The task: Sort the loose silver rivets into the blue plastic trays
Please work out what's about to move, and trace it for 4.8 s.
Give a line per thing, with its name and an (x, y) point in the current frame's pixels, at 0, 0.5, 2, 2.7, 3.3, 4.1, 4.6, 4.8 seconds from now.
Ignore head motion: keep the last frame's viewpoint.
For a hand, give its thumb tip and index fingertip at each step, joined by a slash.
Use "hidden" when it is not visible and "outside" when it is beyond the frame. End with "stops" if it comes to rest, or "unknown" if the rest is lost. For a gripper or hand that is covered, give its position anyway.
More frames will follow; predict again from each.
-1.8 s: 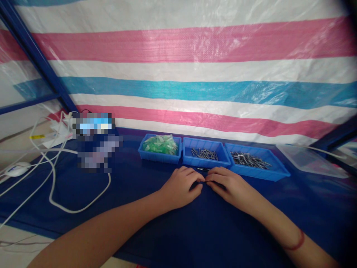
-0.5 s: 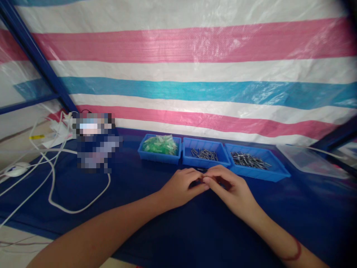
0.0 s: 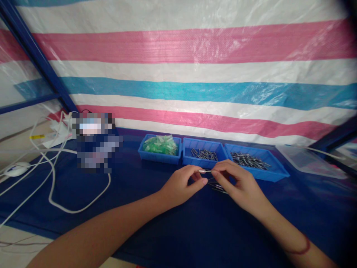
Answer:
silver rivet: (206, 171) (259, 154) hidden hidden hidden hidden hidden hidden
silver rivet: hidden hidden hidden (207, 184) (206, 182) (205, 175) (246, 148) hidden
left hand: (207, 181)/(207, 175) (208, 189)/(209, 182) (205, 193)/(209, 191) (209, 194)/(206, 192) (211, 190)/(210, 195) (206, 179)/(204, 182) (209, 189)/(213, 188) (218, 207)/(226, 200)
right hand: (215, 174)/(213, 175) (262, 155)/(265, 158) (218, 186)/(213, 186) (210, 188)/(207, 188) (210, 183)/(209, 184) (212, 178)/(208, 180) (251, 153)/(251, 155) (242, 155)/(241, 155)

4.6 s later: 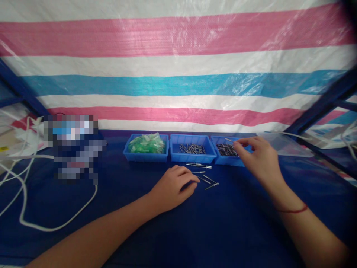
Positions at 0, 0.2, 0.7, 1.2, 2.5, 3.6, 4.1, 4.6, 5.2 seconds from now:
silver rivet: hidden hidden (198, 176) (198, 173) (195, 165) hidden hidden hidden hidden
silver rivet: (213, 186) (213, 186) (213, 186) (213, 186) (213, 186) hidden (193, 169) (191, 169) (194, 165)
left hand: (197, 185)/(201, 184) (206, 202)/(214, 193) (194, 183)/(197, 181) (191, 177)/(196, 174) (190, 169)/(191, 169) (197, 188)/(198, 187) (194, 174)/(194, 170) (189, 167)/(190, 168) (190, 169)/(192, 169)
right hand: (234, 144)/(234, 146) (226, 147)/(225, 147) (203, 179)/(201, 180) (198, 177)/(195, 174) (198, 169)/(197, 167) (209, 168)/(204, 168) (199, 174)/(195, 172) (194, 175)/(190, 174) (199, 168)/(198, 169)

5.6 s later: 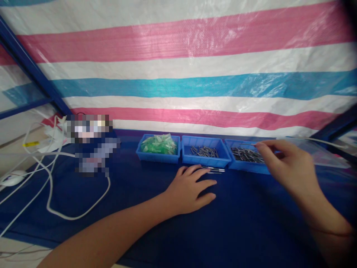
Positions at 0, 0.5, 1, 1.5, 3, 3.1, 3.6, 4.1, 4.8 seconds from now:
silver rivet: hidden hidden hidden (204, 174) (205, 175) (206, 175) (211, 170) (257, 147) hidden
left hand: (215, 197)/(219, 184) (206, 184)/(210, 183) (204, 181)/(206, 179) (203, 174)/(208, 174) (205, 173)/(205, 170) (205, 173)/(204, 171) (205, 172)/(206, 171) (217, 204)/(225, 191) (206, 185)/(211, 183)
right hand: (260, 146)/(256, 149) (247, 151)/(244, 150) (215, 177)/(211, 177) (210, 179)/(205, 178) (208, 180)/(202, 180) (208, 179)/(201, 181) (212, 175)/(209, 173) (260, 148)/(262, 149) (220, 171)/(217, 172)

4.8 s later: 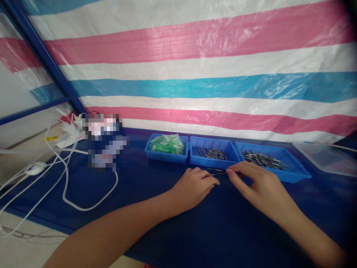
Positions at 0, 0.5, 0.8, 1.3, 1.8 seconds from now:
left hand: (215, 187)/(220, 185) (213, 179)/(220, 179) (217, 183)/(215, 188) (218, 184)/(218, 185) (219, 185)/(218, 185)
right hand: (230, 173)/(226, 174) (217, 181)/(213, 182) (217, 178)/(216, 178) (218, 178)/(217, 181) (218, 180)/(217, 181)

